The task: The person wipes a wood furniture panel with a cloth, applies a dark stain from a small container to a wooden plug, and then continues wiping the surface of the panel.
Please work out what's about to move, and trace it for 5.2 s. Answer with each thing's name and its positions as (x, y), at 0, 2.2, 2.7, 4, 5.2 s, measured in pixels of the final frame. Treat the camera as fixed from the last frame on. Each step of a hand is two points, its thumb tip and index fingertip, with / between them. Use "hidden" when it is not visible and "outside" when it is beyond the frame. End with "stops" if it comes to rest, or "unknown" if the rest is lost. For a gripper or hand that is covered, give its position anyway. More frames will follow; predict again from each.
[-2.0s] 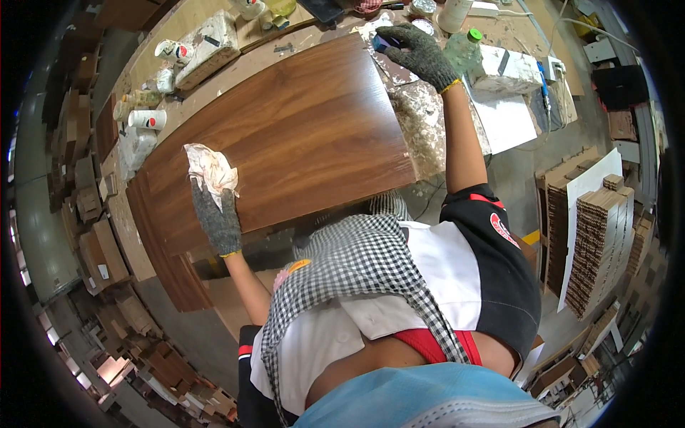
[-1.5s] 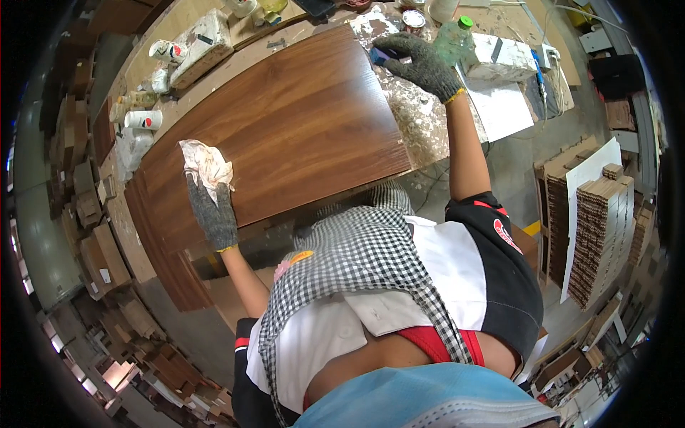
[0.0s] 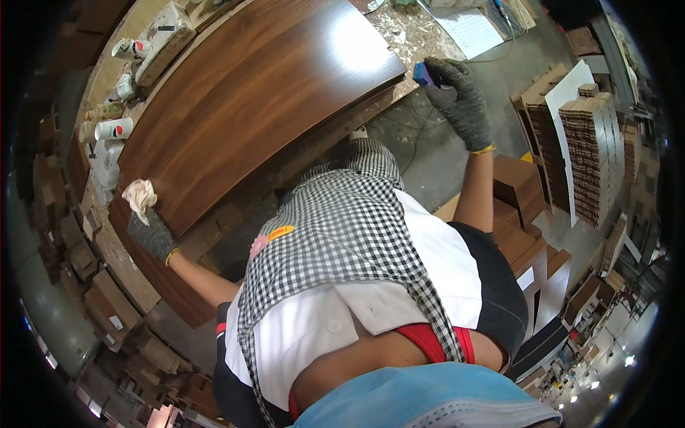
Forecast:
white stained cloth: (139, 197) (179, 218) stops
small blue tool: (424, 74) (173, 257) hidden (166, 234) (132, 157)
left hand: (146, 208)/(144, 203) (190, 224)/(185, 225) (188, 222)/(180, 220) (195, 215)/(182, 220) (197, 221)/(184, 225)
right hand: (427, 89)/(430, 62) (188, 263)/(178, 257) (192, 259)/(184, 253) (162, 232)/(159, 231) (133, 167)/(130, 166)

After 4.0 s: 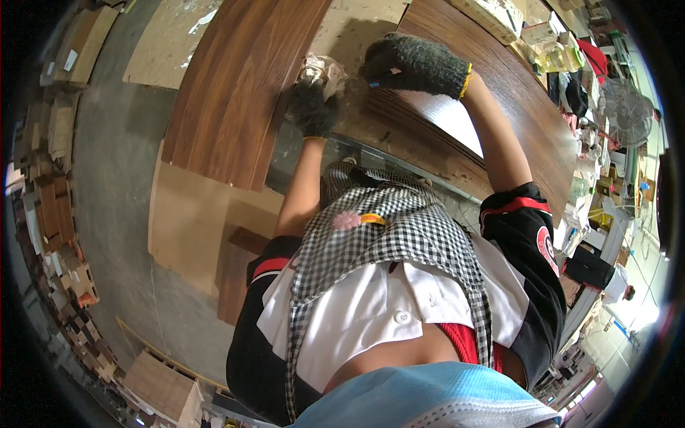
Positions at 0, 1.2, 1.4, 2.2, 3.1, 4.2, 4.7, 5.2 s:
white stained cloth: (323, 73) (325, 79) (325, 80) (327, 81) (294, 72) (324, 93) (408, 79) (528, 123)
small blue tool: (374, 85) (425, 13) hidden hidden hidden (577, 142) hidden hidden
left hand: (336, 94)/(320, 79) (337, 101)/(320, 85) (336, 102)/(322, 87) (335, 102)/(322, 85) (304, 95)/(292, 77) (328, 98)/(289, 66) (414, 103)/(379, 74) (491, 102)/(483, 73)
right hand: (377, 79)/(368, 70) (411, 13)/(404, 6) outside (486, 29)/(488, 27) (533, 64)/(532, 64) (577, 143)/(579, 137) (546, 152)/(547, 152) (516, 133)/(528, 107)

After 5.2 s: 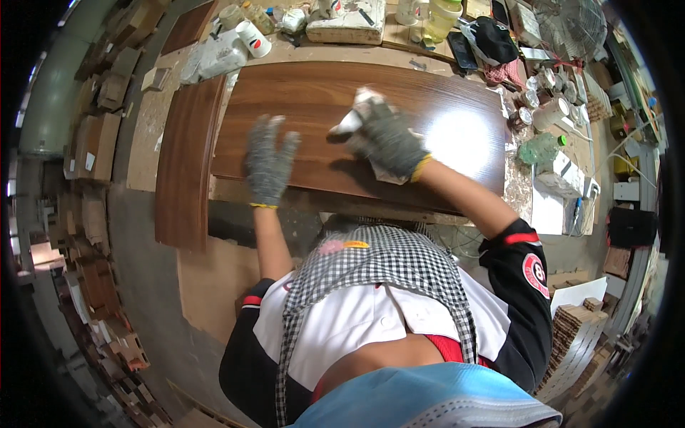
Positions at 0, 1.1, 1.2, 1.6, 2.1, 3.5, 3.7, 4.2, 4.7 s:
white stained cloth: (366, 126) (435, 103) (378, 89) (253, 83) (296, 91) (219, 148) (189, 167) (251, 171) (237, 187)
left hand: (296, 138)/(279, 120) (220, 152)/(222, 145) (217, 149)/(224, 146) (225, 143)/(232, 140) (226, 165)/(225, 154) (220, 183)/(222, 170) (194, 177)/(200, 164) (219, 119)/(233, 112) (200, 160)/(214, 147)
right hand: (351, 145)/(359, 111) (441, 84)/(443, 75) (381, 68)/(387, 66) (234, 76)/(240, 71) (283, 84)/(290, 60) (213, 150)/(215, 131) (184, 163)/(192, 155) (266, 182)/(252, 159) (250, 199)/(233, 180)

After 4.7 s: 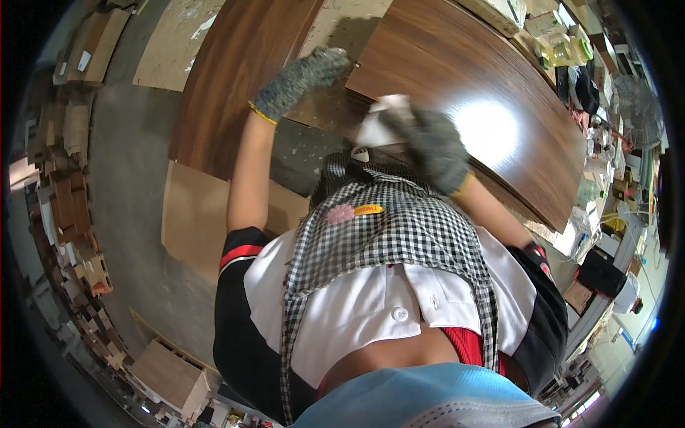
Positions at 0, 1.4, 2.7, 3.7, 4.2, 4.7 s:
white stained cloth: (383, 121) (389, 58) (409, 38) (463, 27) (599, 158) (589, 200)
left hand: (321, 63)/(338, 54) (355, 74)/(352, 58) (367, 53)/(360, 48) (361, 58)/(355, 50) (336, 59)/(329, 52) (360, 40)/(356, 29)
right hand: (395, 142)/(386, 112) (389, 32)/(386, 1) (433, 29)/(432, 15) (470, 37)/(472, 25) (594, 163)/(591, 165) (587, 205)/(588, 206)

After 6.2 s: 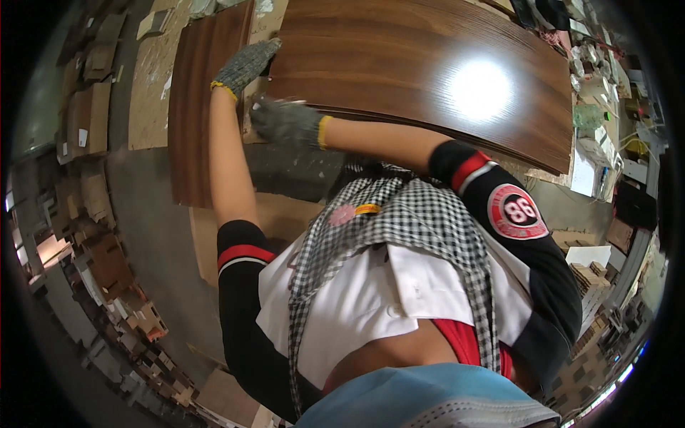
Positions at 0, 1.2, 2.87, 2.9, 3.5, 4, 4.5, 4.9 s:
white stained cloth: (273, 105) (508, 53) (543, 55) (543, 57) (613, 55) (639, 88) (586, 28) outside
wide brown wood panel: (428, 66) (428, 66) (428, 66) (415, 59) (406, 17) (419, 26) (424, 27) (436, 18)
left hand: (272, 52)/(270, 43) (265, 51)/(245, 49) (245, 48)/(248, 54) (242, 46)/(246, 54) (163, 64)/(167, 53) (229, 52)/(224, 47) (163, 12)/outside (152, 22)/outside
right hand: (266, 138)/(252, 127) (519, 63)/(528, 46) (550, 62)/(558, 61) (549, 63)/(557, 64) unknown

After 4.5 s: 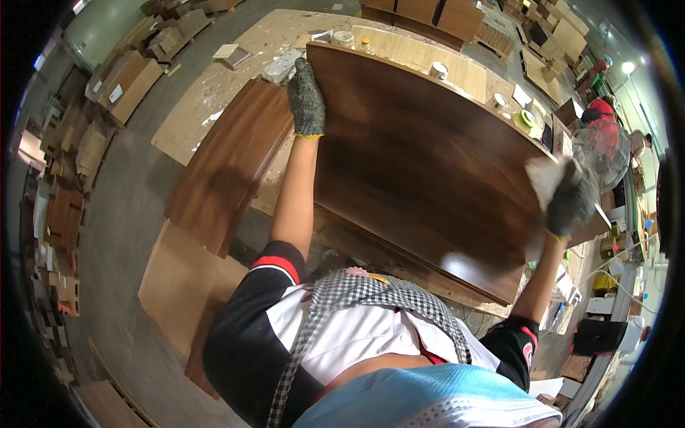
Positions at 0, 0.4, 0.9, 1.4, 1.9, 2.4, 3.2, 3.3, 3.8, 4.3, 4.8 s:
white stained cloth: (547, 180) (348, 39) (556, 170) (611, 253) (541, 314) (576, 273) (463, 220) (512, 243) (286, 178) (503, 212) (480, 238)
wide brown wood panel: (439, 171) (450, 167) (441, 177) (436, 196) (412, 210) (413, 215) (419, 209) stops
left hand: (301, 63)/(308, 59) (291, 63)/(314, 48) (284, 59)/(295, 65) (271, 93)/(272, 84) (273, 157)/(283, 157) (275, 180)/(283, 173) (280, 190)/(286, 180) (283, 192)/(293, 182) (285, 192)/(273, 176) (323, 164)/(301, 149) (313, 162)/(293, 146)
right hand: (570, 162)/(572, 162) (288, 65)/(302, 54) (571, 173)/(579, 160) (614, 248)/(621, 246) (558, 308)/(558, 297) (552, 261)/(567, 260) (459, 212)/(467, 201) (513, 224)/(524, 220) (285, 166)/(274, 165) (505, 207)/(510, 199) (477, 259)/(483, 240)

